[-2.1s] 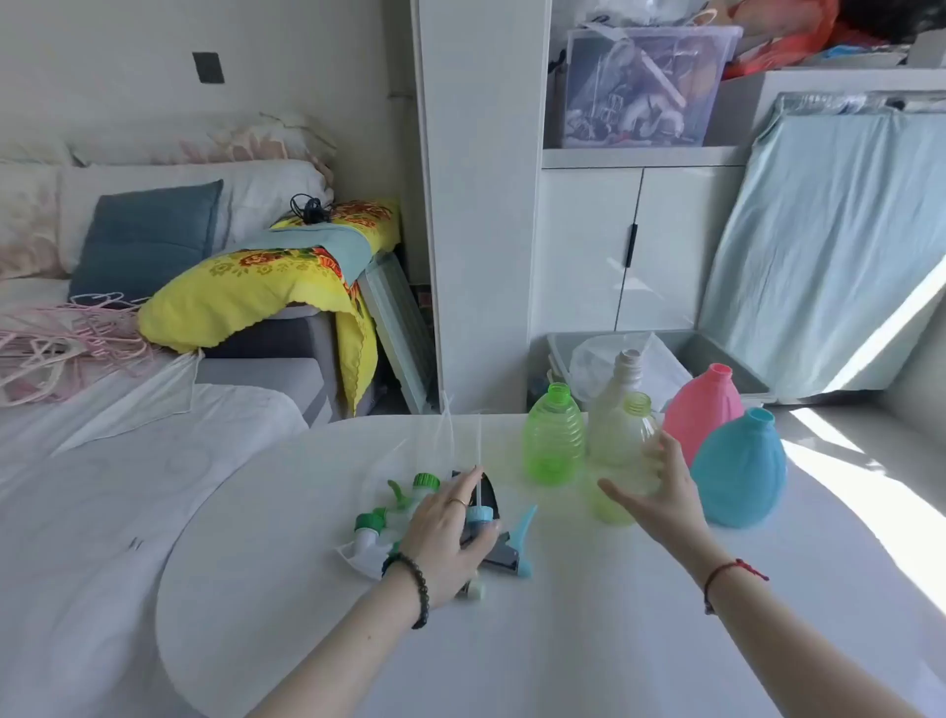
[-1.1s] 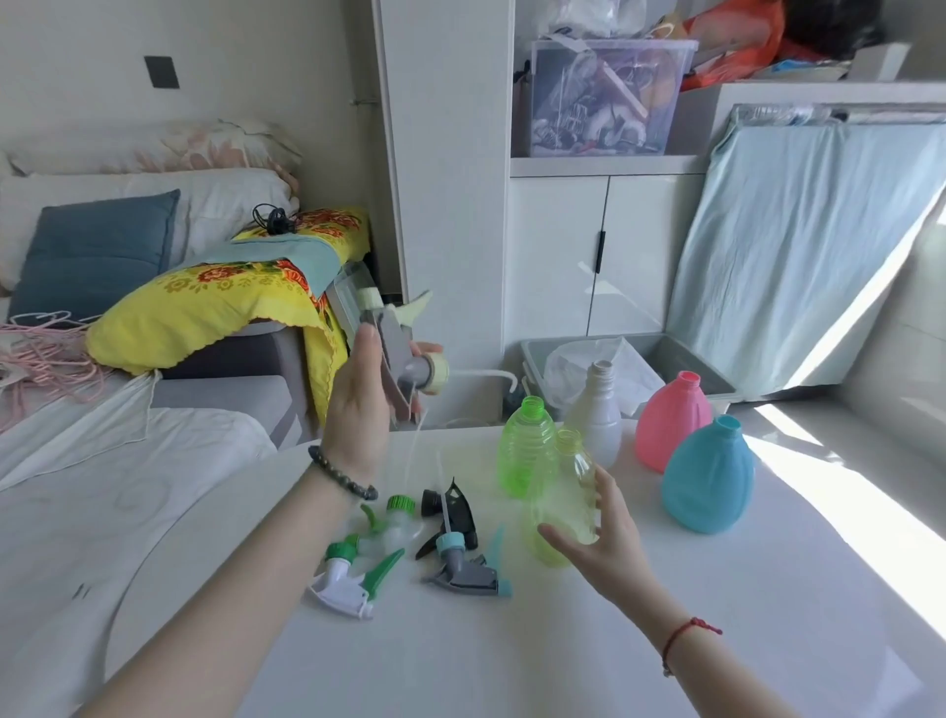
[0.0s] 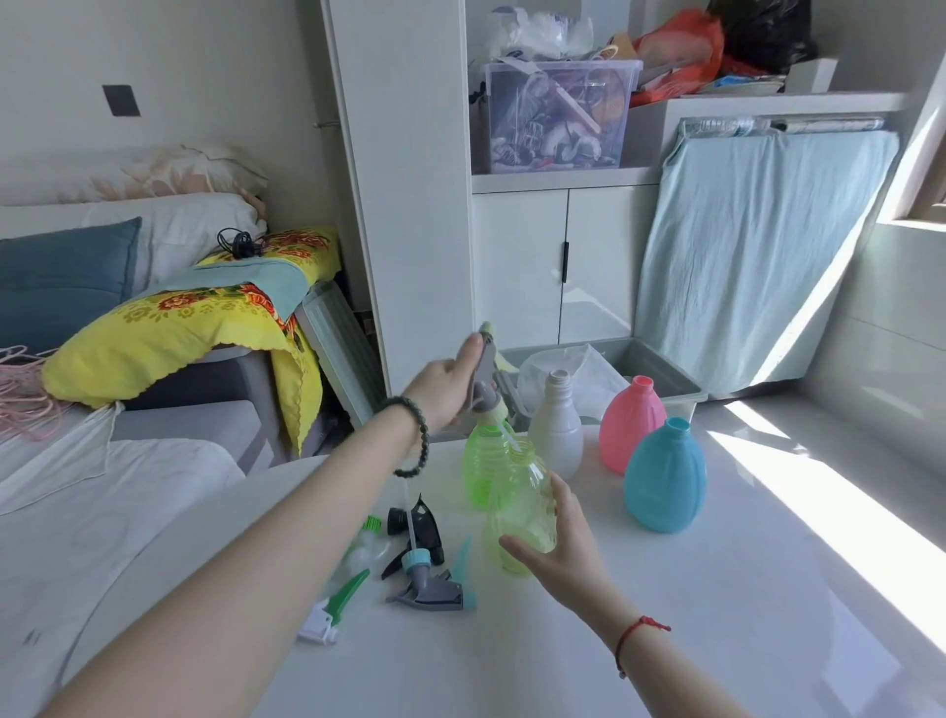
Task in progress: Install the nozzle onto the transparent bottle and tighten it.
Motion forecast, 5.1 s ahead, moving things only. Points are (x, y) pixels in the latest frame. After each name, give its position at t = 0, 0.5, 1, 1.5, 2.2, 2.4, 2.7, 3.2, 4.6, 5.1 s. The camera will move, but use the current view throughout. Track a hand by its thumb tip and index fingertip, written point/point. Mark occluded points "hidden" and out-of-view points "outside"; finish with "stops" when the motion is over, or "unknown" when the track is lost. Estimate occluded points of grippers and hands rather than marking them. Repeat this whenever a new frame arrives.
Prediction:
grey nozzle with pale green trigger: (485, 379) (529, 394) (528, 403) (519, 412) (524, 428) (525, 427) (515, 450) (504, 428) (515, 414) (511, 414)
left hand: (479, 330)/(484, 396) (537, 359)/(517, 411) (531, 369)/(527, 399) (543, 519)/(513, 451) (545, 516)/(511, 444) (545, 518)/(516, 445) (549, 520)/(521, 450) (542, 519)/(511, 447) stops
right hand: (499, 537)/(535, 468) (499, 538)/(533, 467) (505, 446)/(512, 420) (490, 459)/(507, 441) (494, 457)/(506, 432) (505, 450)/(506, 427) (488, 457)/(503, 435) (496, 457)/(510, 451) (491, 448)/(515, 440) (503, 448)/(501, 431)

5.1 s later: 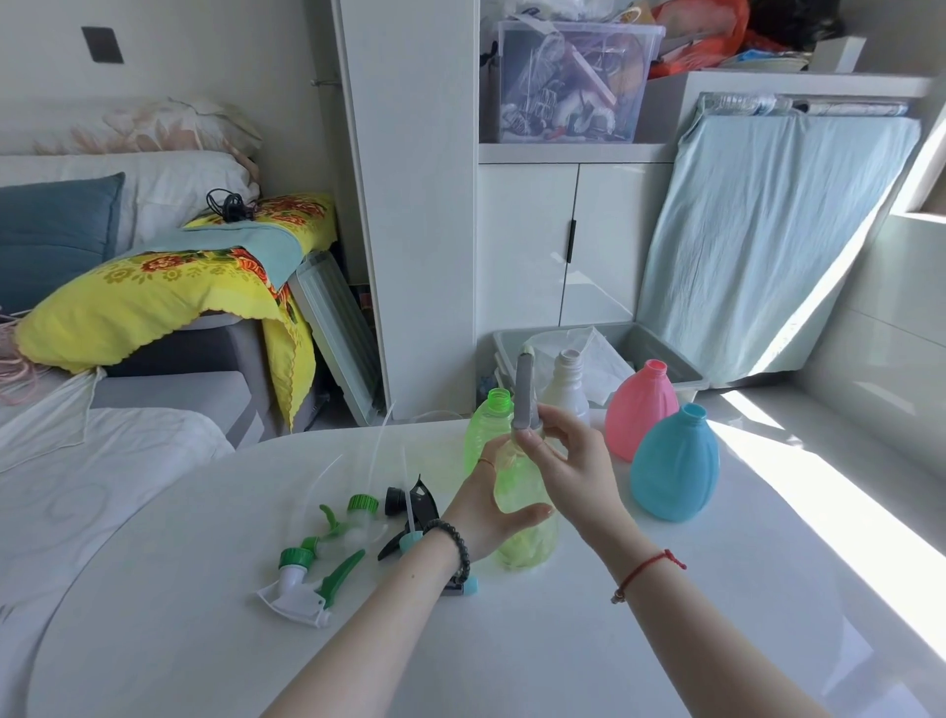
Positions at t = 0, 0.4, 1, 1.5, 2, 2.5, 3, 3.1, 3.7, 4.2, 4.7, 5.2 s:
grey nozzle with pale green trigger: (525, 394) (533, 396) (531, 394) (539, 392) (543, 401) (538, 391) (542, 395) (542, 393) (540, 400) (539, 403) stops
left hand: (553, 503)/(520, 431) (553, 503)/(518, 431) (554, 504)/(521, 432) (554, 503)/(523, 428) (554, 505)/(522, 431) (545, 501)/(516, 430) (541, 502)/(517, 436) (540, 502)/(516, 436) (536, 501)/(519, 444) (530, 499)/(509, 445) stops
right hand: (514, 430)/(512, 412) (516, 437)/(517, 419) (520, 427)/(509, 419) (512, 433)/(526, 430) (517, 428)/(525, 416) (522, 432)/(510, 415) (510, 437)/(525, 414) (523, 427)/(515, 424) (506, 444)/(519, 421) (521, 437)/(505, 425) (511, 442)/(513, 423) (519, 433)/(495, 421)

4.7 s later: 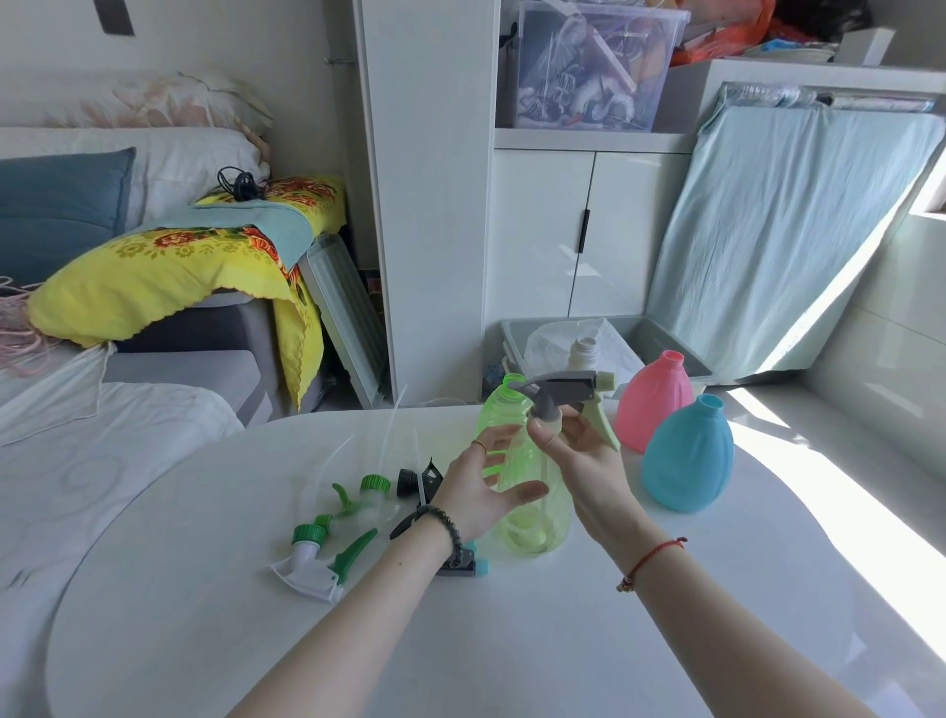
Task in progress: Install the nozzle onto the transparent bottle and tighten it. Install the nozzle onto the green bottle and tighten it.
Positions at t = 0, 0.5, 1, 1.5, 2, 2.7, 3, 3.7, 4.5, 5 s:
transparent yellow-green bottle: (534, 494) (534, 496) (539, 508) (309, 385) (264, 402) (268, 410) stops
grey nozzle with pale green trigger: (560, 392) (562, 393) (565, 393) (328, 251) (269, 313) (258, 313) stops
green ribbed bottle: (501, 415) (501, 415) (501, 415) (501, 415) (501, 415) (501, 415) (506, 425) (424, 582) (445, 562) (446, 561)
white nozzle with green trigger: (307, 570) (307, 570) (307, 570) (307, 570) (307, 570) (307, 570) (307, 570) (316, 571) (306, 549) (242, 316)
left hand: (550, 484)/(525, 429) (552, 486)/(523, 435) (565, 503)/(522, 433) (347, 387)/(307, 329) (283, 417)/(258, 368) (361, 411)/(349, 377) (460, 427)/(452, 396) (336, 562)/(339, 523) (327, 552)/(329, 524) (197, 258)/(262, 263)
right hand: (528, 425)/(531, 407) (538, 417)/(514, 404) (544, 420)/(525, 425) (323, 364)/(365, 336) (260, 402)/(292, 374) (497, 422)/(529, 384) (479, 444)/(518, 391) (402, 634)/(424, 516) (422, 606)/(450, 499) (421, 606)/(451, 498)

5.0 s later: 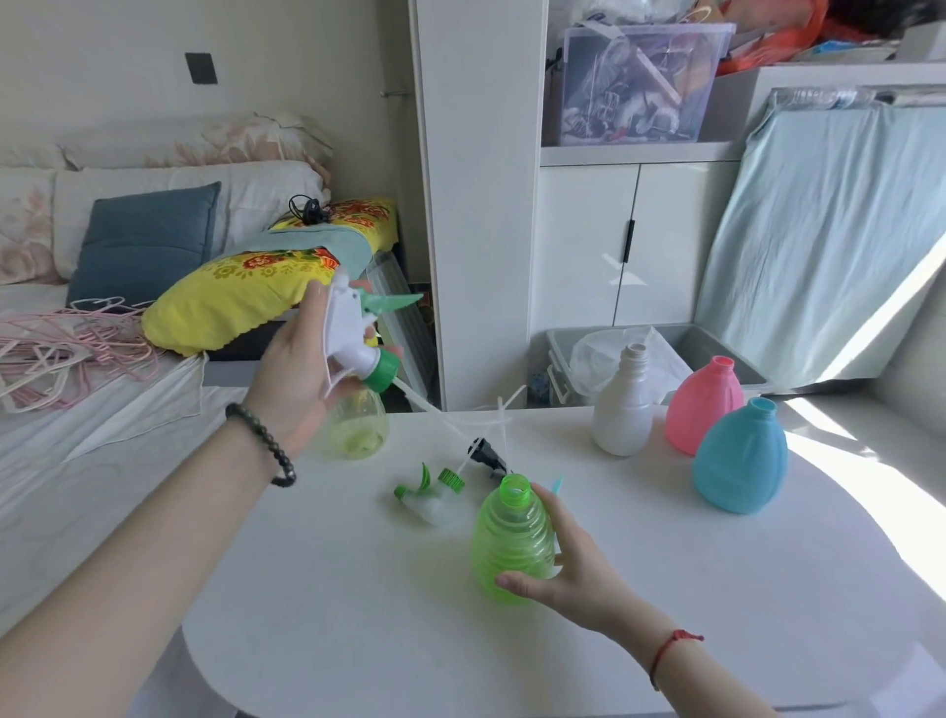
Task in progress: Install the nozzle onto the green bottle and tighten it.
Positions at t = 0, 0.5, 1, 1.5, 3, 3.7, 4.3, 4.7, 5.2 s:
green ribbed bottle: (513, 542) (514, 543) (513, 542) (512, 545) (507, 556) stops
white nozzle with green trigger: (350, 326) (432, 317) (509, 374) (518, 442) (524, 457) stops
left hand: (322, 280)/(362, 283) (435, 254)/(476, 295) (516, 321)/(520, 362) (530, 397)/(519, 442) (510, 535)/(507, 487) (511, 537)/(507, 491) (514, 541)/(507, 494) (522, 546)/(505, 492) (523, 563)/(504, 501)
right hand: (492, 580)/(515, 487) (492, 581)/(518, 484) (490, 580)/(515, 483) (496, 538)/(516, 467) (493, 497)/(500, 486) (500, 503)/(502, 479) (501, 496)/(493, 482) (514, 491)/(495, 498) (502, 510)/(502, 486)

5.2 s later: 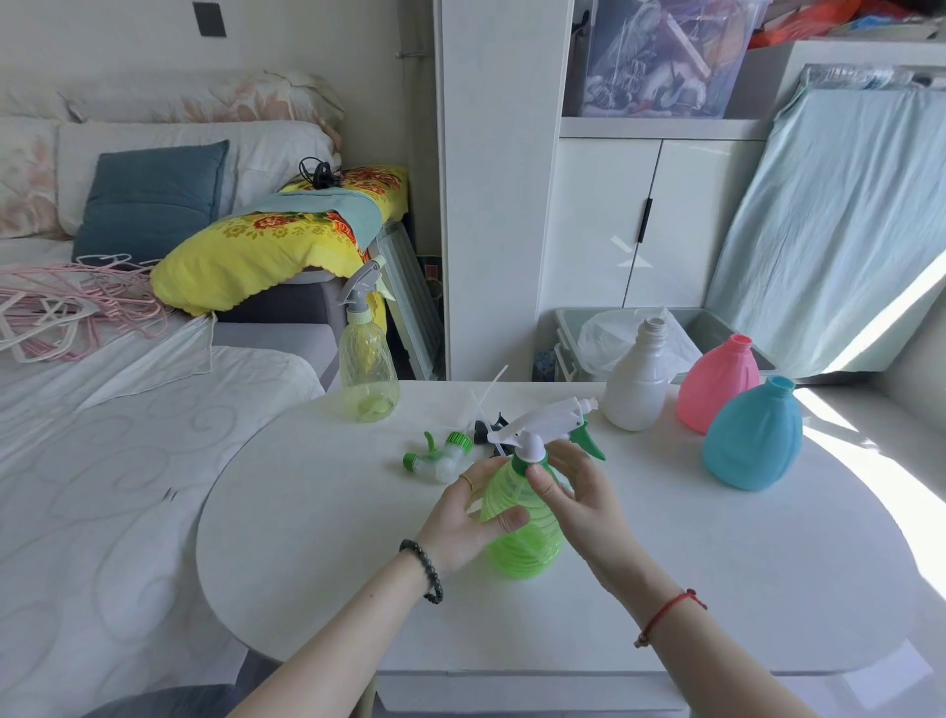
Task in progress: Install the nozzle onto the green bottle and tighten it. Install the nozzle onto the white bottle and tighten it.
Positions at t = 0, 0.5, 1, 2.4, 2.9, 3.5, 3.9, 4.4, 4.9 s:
green ribbed bottle: (520, 521) (467, 384) (436, 368) stops
white nozzle with green trigger: (544, 425) (489, 288) (441, 295) (435, 306) stops
white bottle: (637, 379) (637, 379) (637, 379) (645, 371) (560, 373) (525, 487) stops
translucent nozzle with green collar: (438, 462) (438, 462) (438, 462) (438, 462) (438, 462) (438, 462) (451, 459) (406, 260) (486, 235)
left hand: (540, 522)/(519, 465) (462, 374)/(454, 335) (443, 373)/(414, 336) (664, 369)/(642, 336) (571, 351)/(564, 331) (478, 443)/(474, 413) (453, 472)/(448, 430) (381, 231)/(363, 306) (493, 189)/(405, 246)
right hand: (519, 471)/(518, 450) (479, 343)/(477, 327) (435, 342)/(448, 329) (634, 390)/(659, 344) (551, 384)/(570, 328) (517, 489)/(525, 431) stops

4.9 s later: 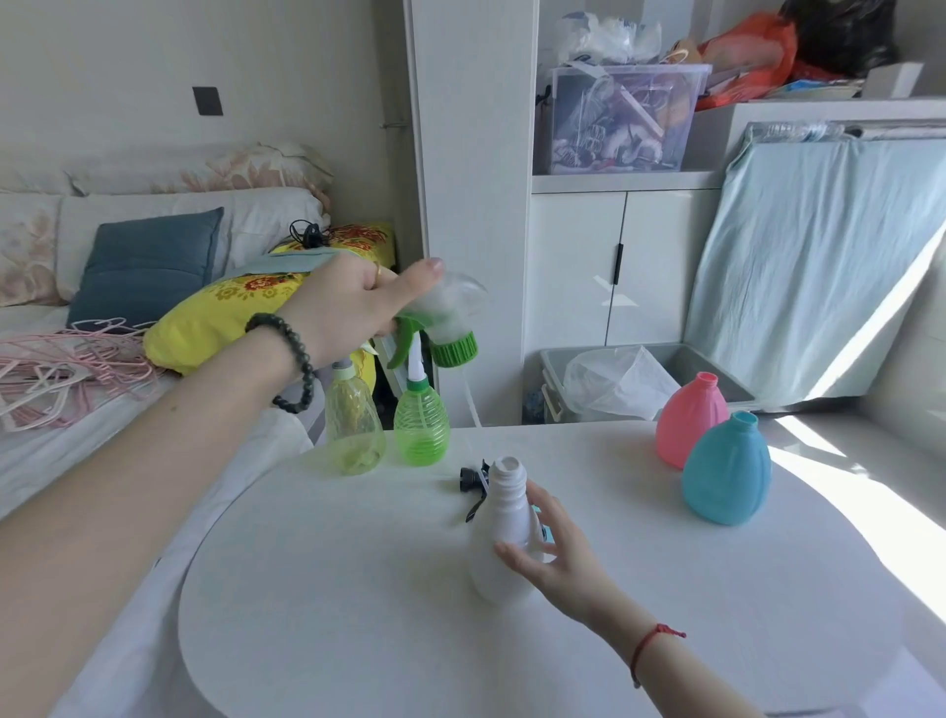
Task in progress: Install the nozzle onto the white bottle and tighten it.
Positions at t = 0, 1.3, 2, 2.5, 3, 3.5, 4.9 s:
translucent nozzle with green collar: (442, 306) (500, 430) (510, 432) stops
left hand: (447, 267)/(373, 318) (490, 487)/(486, 450) (524, 542)/(508, 481) (520, 541)/(502, 483) (510, 544)/(501, 488) stops
right hand: (492, 541)/(502, 480) (506, 461)/(505, 428) (476, 474)/(498, 446) (484, 479)/(519, 464) (492, 482)/(502, 461) (516, 482)/(504, 447) (498, 474)/(489, 457)

